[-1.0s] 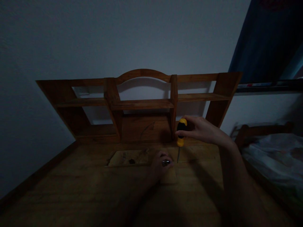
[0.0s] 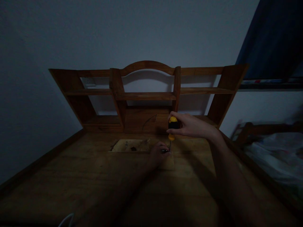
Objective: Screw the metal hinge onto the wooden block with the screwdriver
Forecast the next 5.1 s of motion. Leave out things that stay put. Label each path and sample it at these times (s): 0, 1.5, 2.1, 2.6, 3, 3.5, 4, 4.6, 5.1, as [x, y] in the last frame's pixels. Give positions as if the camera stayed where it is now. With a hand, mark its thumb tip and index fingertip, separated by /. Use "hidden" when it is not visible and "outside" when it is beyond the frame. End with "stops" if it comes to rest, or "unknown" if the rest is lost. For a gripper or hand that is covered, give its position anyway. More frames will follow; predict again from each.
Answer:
yellow and black screwdriver: [171, 133] [172, 131] [173, 132] [173, 132] [172, 131] [172, 131] [177, 126] [196, 117] [198, 117]
right hand: [169, 132]/[172, 125] [170, 124]/[170, 121] [170, 125]/[171, 120] [173, 127]/[170, 120] [173, 127]/[170, 119] [171, 126]/[170, 121] [178, 120]/[176, 115] [199, 110]/[198, 103] [202, 109]/[202, 102]

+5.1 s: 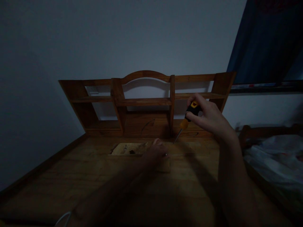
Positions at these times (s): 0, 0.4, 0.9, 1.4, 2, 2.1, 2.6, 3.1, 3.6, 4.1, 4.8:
yellow and black screwdriver: [187, 120] [186, 120] [188, 120] [189, 120] [192, 120] [193, 119] [195, 119] [193, 122] [169, 128] [162, 130] [162, 132]
right hand: [190, 113]/[189, 107] [187, 114]/[187, 108] [189, 113]/[190, 107] [191, 112]/[191, 106] [194, 112]/[195, 105] [195, 112]/[196, 105] [198, 111]/[198, 104] [194, 114]/[195, 107] [168, 123]/[168, 118] [160, 125]/[160, 120] [160, 125]/[160, 122]

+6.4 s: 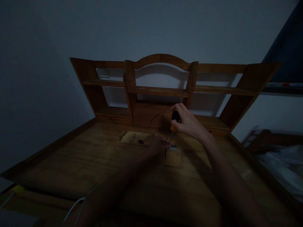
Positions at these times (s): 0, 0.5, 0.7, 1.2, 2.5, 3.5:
yellow and black screwdriver: [174, 125] [174, 126] [174, 125] [191, 112] [235, 103] [246, 102]
right hand: [173, 119]/[172, 113] [173, 118]/[173, 112] [174, 118]/[173, 112] [196, 105]/[196, 99] [251, 91]/[261, 81] [265, 91]/[278, 81]

